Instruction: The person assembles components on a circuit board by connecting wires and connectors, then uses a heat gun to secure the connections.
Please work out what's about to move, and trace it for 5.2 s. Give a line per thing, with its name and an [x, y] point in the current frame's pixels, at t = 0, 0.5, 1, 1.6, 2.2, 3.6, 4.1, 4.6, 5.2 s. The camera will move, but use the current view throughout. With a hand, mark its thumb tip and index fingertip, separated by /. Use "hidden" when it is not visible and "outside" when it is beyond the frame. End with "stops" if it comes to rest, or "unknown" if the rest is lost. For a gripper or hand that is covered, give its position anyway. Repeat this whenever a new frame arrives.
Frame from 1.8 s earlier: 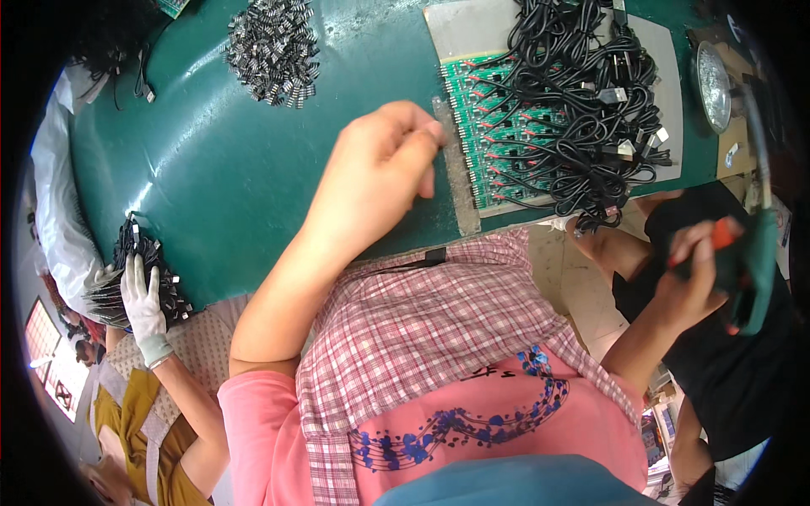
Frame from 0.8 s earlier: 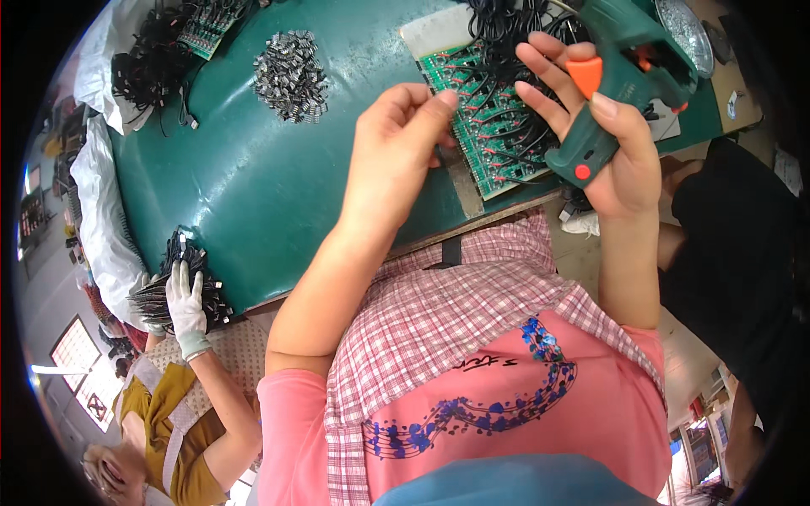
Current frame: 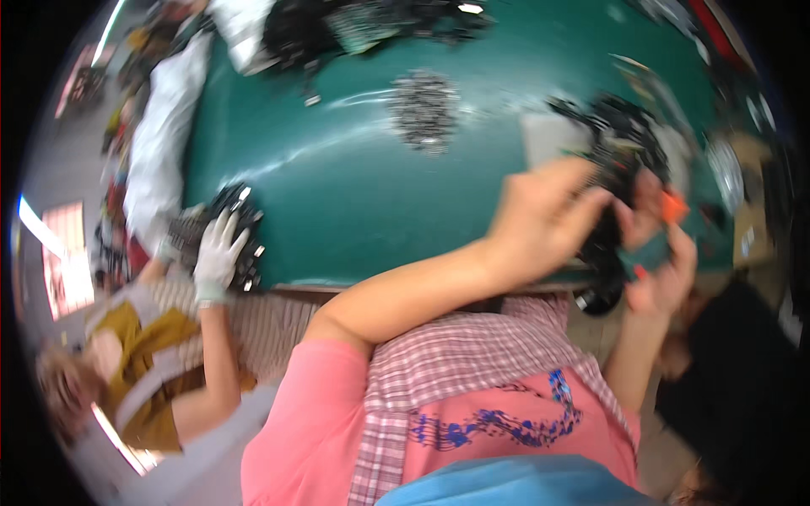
green soldering gun with orange trigger: [677, 202] [738, 275] [709, 295] [674, 300] [664, 289] [645, 272] [622, 238] [590, 240] [629, 319]
green circuit board strip with black USB cables: [607, 171] [287, 195] [287, 179] [295, 192] stops
green circuit board strip with black USB cables: hidden [604, 204] [604, 204] [589, 218] [586, 221] [593, 217] stops
small black metal-pinned component: hidden hidden hidden hidden hidden hidden [554, 241] [555, 263] [547, 183]
left hand: [593, 189]/[579, 186] [256, 189]/[255, 187] [280, 172]/[259, 157] [541, 279]/[569, 229] [533, 280]/[567, 233] [458, 161]/[462, 150] [549, 230]/[549, 230] [545, 263]/[545, 257] [548, 176]/[543, 188]
right hand: [676, 231]/[669, 187] [710, 307]/[717, 262] [682, 325]/[682, 279] [641, 337]/[640, 295] [624, 325]/[627, 284] [603, 305]/[607, 264] [567, 270]/[584, 236] [557, 278]/[569, 252] [577, 323]/[583, 314]

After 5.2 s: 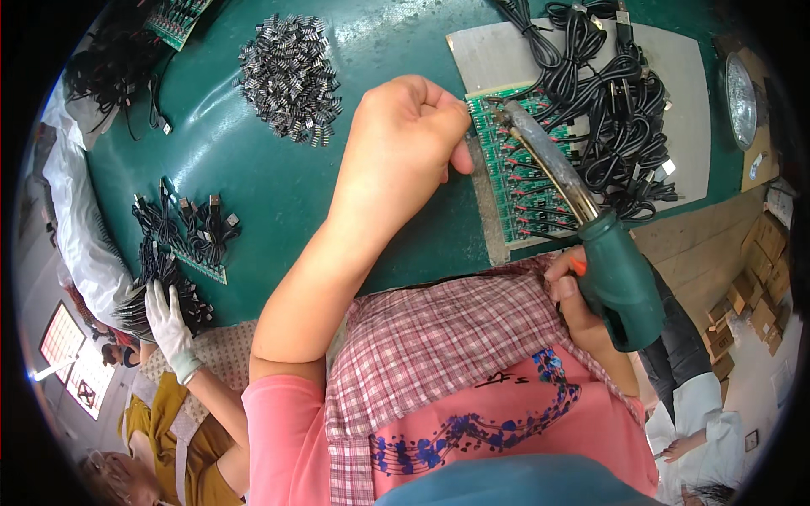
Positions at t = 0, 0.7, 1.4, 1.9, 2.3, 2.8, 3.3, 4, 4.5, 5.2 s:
green soldering gun with orange trigger: [615, 268] [598, 262] [599, 267] [596, 271] [599, 274] [606, 268] [600, 259] [623, 253] [610, 230] [595, 205]
small black metal-pinned component: hidden hidden hidden hidden hidden hidden hidden hidden [494, 240] [524, 243]
left hand: [465, 104]/[464, 119] [456, 113]/[459, 128] [456, 112]/[457, 126] [456, 111]/[456, 124] [454, 112]/[456, 124] [445, 112]/[443, 127] [309, 126]/[310, 128] [337, 115]/[334, 107] [474, 228]/[477, 222] [505, 251]/[508, 241]
right hand: [550, 279]/[555, 265] [546, 280]/[543, 266] [546, 278]/[549, 273] [543, 289]/[543, 269] [547, 279]/[548, 278] [550, 279]/[551, 276] [549, 269]/[552, 261] [560, 269]/[560, 258] [535, 264]/[547, 222] [527, 253]/[529, 238]

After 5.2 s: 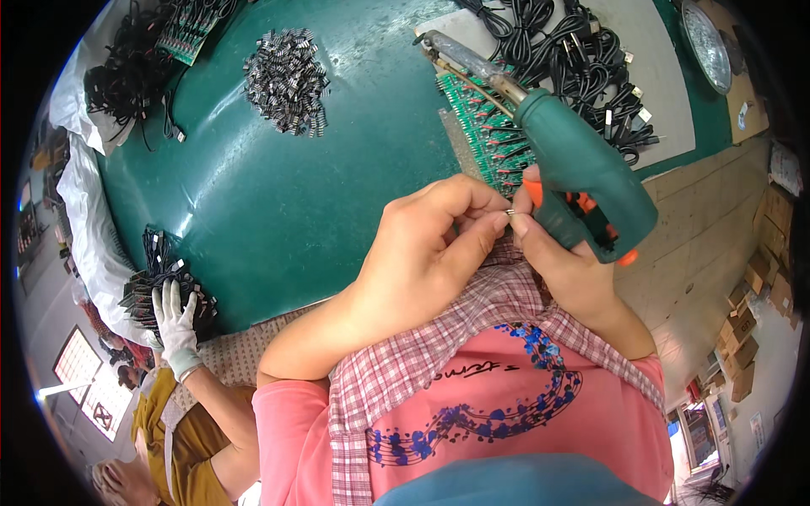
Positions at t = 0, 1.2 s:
green soldering gun with orange trigger: [576, 164] [599, 235]
right hand: [516, 223]/[515, 207] [543, 254]/[537, 242]

